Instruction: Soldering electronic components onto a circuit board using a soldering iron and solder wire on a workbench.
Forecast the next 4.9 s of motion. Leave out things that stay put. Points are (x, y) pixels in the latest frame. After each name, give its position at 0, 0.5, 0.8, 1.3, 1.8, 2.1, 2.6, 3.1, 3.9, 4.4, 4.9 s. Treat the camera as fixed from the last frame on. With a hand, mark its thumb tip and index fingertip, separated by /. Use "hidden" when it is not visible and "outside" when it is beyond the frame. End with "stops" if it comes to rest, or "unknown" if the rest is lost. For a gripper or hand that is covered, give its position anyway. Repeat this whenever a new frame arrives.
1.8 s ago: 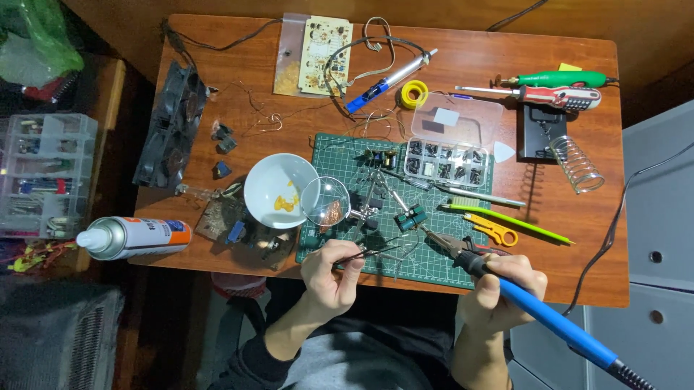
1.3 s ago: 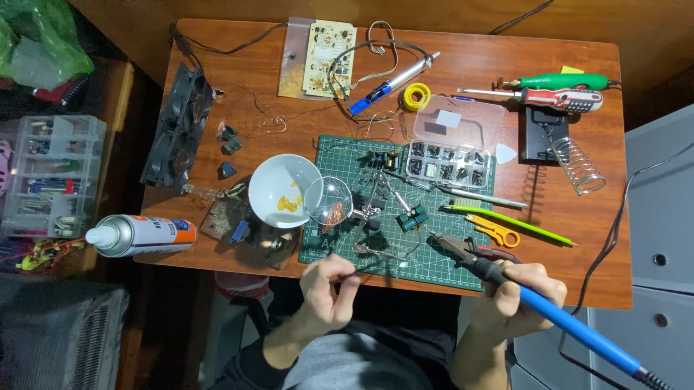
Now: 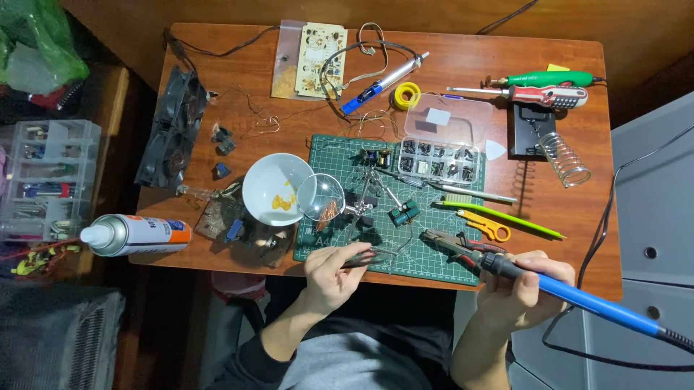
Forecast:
blue soldering iron: (558, 288) (518, 303) (515, 307) (508, 311) (502, 309) (503, 313) (495, 311) (490, 309) (500, 315) stops
black tweezers: (361, 259) (358, 265) (348, 268) (348, 263) (355, 254) (363, 255) (358, 257) (354, 256) (360, 257) stops
left hand: (369, 254)/(368, 243) (353, 248)/(360, 244) (368, 275)/(354, 251) (342, 271)/(344, 259) (353, 262)/(352, 250) (358, 262)/(357, 252) (353, 265)/(354, 256) (349, 262)/(351, 256) (356, 267)/(353, 255) stops
right hand: (530, 272)/(525, 265) (483, 285)/(483, 269) (483, 287)/(487, 276) (477, 290)/(480, 279) (472, 289)/(477, 277) (473, 293)/(478, 280) (464, 288)/(471, 276) (455, 283)/(462, 272) (473, 292)/(480, 284) (467, 288)/(473, 278) (469, 289)/(477, 279)

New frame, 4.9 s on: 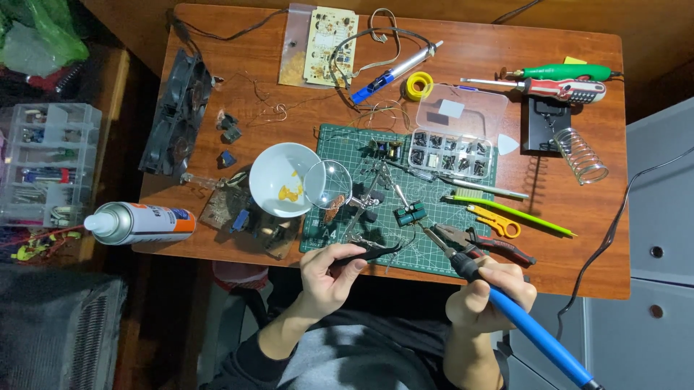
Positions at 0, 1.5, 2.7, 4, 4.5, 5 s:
blue soldering iron: (510, 309) (509, 304) (526, 309) (514, 304) stops
black tweezers: (370, 255) (370, 256) (357, 260) (359, 278) stops
left hand: (365, 262)/(363, 252) (364, 264)/(363, 254) (344, 266)/(351, 258) (365, 286)/(370, 280) stops

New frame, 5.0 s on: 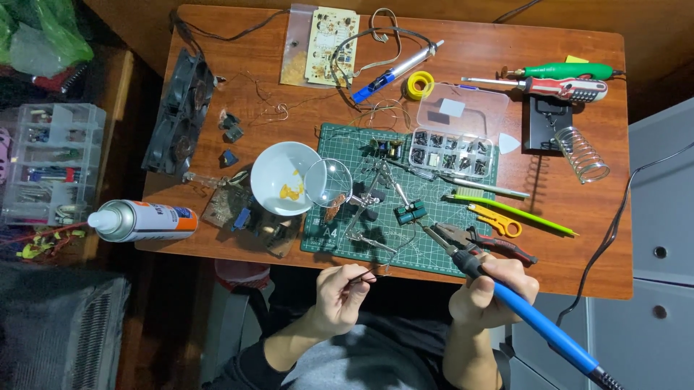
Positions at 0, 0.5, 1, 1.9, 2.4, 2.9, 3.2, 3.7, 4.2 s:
blue soldering iron: (515, 302) (517, 304) (516, 304) (570, 329) (567, 353) (559, 349) (554, 339) (542, 335) (538, 331)
black tweezers: (360, 277) (361, 278) (361, 279) (374, 288) (401, 330) (383, 297) (362, 272) (382, 239) (383, 235)
left hand: (365, 286)/(371, 279) (367, 287)/(372, 280) (367, 286)/(372, 279) (375, 297)/(380, 290) (399, 339)/(407, 331) (380, 307)/(390, 308) (360, 281)/(367, 267) (373, 247)/(370, 241) (374, 243)/(373, 237)
right hand: (487, 283)/(495, 272) (486, 283)/(496, 271) (486, 282)/(494, 271) (540, 314)/(537, 299) (551, 352)/(537, 314) (544, 347)/(542, 319) (545, 338)/(534, 309) (529, 331)/(524, 304) (524, 328)/(521, 302)

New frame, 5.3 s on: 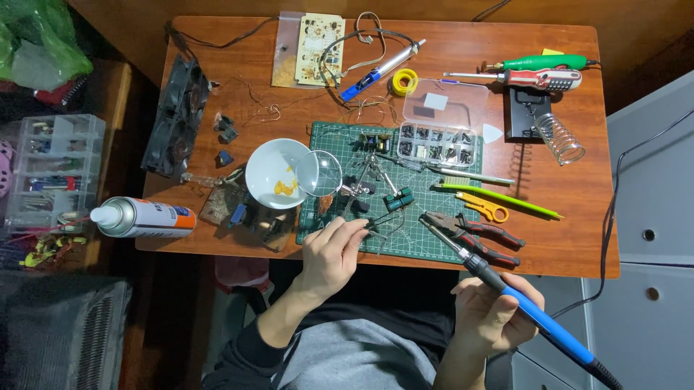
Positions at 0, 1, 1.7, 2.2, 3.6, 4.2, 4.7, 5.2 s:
blue soldering iron: (523, 302) (518, 303) (518, 298) (518, 301) (518, 298) (513, 292) (512, 287) (526, 290)
black tweezers: (374, 221) (368, 280) (351, 279) (344, 262) (291, 231) (286, 189) (290, 190) (300, 212)
left hand: (365, 229)/(366, 223) (362, 292)/(365, 289) (353, 281)/(346, 286) (360, 242)/(339, 255) (327, 218)/(306, 236) (350, 195)/(309, 199) (351, 193)/(310, 198) (309, 208)/(305, 219)
right hand: (510, 300)/(505, 277) (507, 305)/(501, 283) (500, 290)/(496, 276) (501, 295)/(495, 278) (502, 294)/(496, 277) (499, 290)/(492, 273) (498, 283)/(490, 268) (513, 287)/(511, 273)

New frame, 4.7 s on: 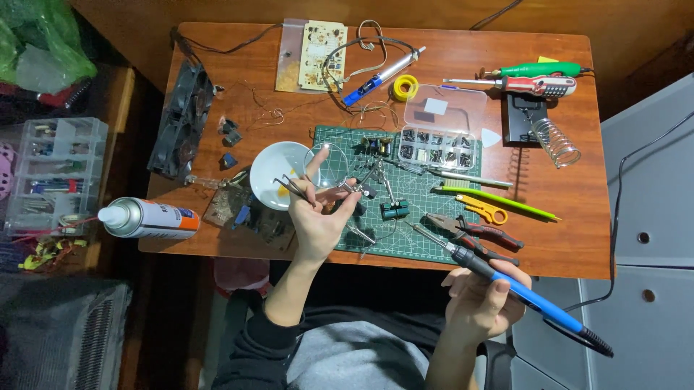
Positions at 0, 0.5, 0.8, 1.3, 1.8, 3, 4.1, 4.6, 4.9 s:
blue soldering iron: (514, 286) (528, 289) (528, 291) (561, 318) (662, 286) (602, 164) (589, 167) stops
black tweezers: (297, 191) (307, 212) (299, 212) (421, 265) (426, 227) (421, 229) (421, 229) hidden hidden
helping-hands stand with magnifying glass: (357, 188) (354, 192) (354, 192) (354, 192) (354, 192) (354, 192) (354, 192) (354, 192) (344, 195)
left hand: (356, 194)/(317, 199) (317, 208)/(311, 220) (306, 219)/(304, 226) (415, 280)/(417, 256) (419, 255)/(429, 237) (442, 277)/(437, 235) (438, 291)/(438, 254) (347, 224)/(338, 223) (353, 212)/(343, 199)
right hand: (500, 281)/(493, 268) (516, 285)/(513, 272) (511, 286)/(510, 272) (532, 304)/(540, 288) (636, 267)/(637, 258) (581, 148)/(586, 150) (538, 190)/(563, 185) (400, 228)/(401, 218) (334, 188)/(328, 153)

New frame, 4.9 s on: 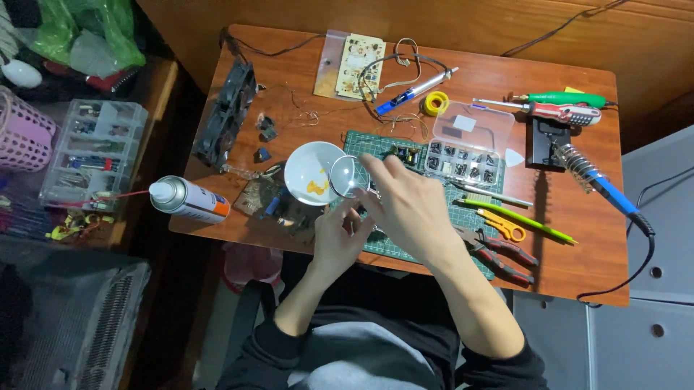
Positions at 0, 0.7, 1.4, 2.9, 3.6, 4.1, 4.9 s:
helping-hands stand with magnifying glass: (370, 198) (356, 194) (366, 195) (382, 203) (383, 201) (389, 208) (389, 208)
left hand: (375, 216)/(366, 203) (367, 204)/(364, 217) (372, 202)/(368, 216) (373, 205)/(381, 200) (376, 204)/(383, 199) (384, 219)/(388, 213) (388, 221)/(385, 207)
right hand: (363, 189)/(362, 156) (337, 199)/(348, 159) (347, 203)/(363, 159) (423, 228)/(434, 221) (431, 225)/(440, 218) (453, 218)/(454, 210) (471, 221)/(465, 207)

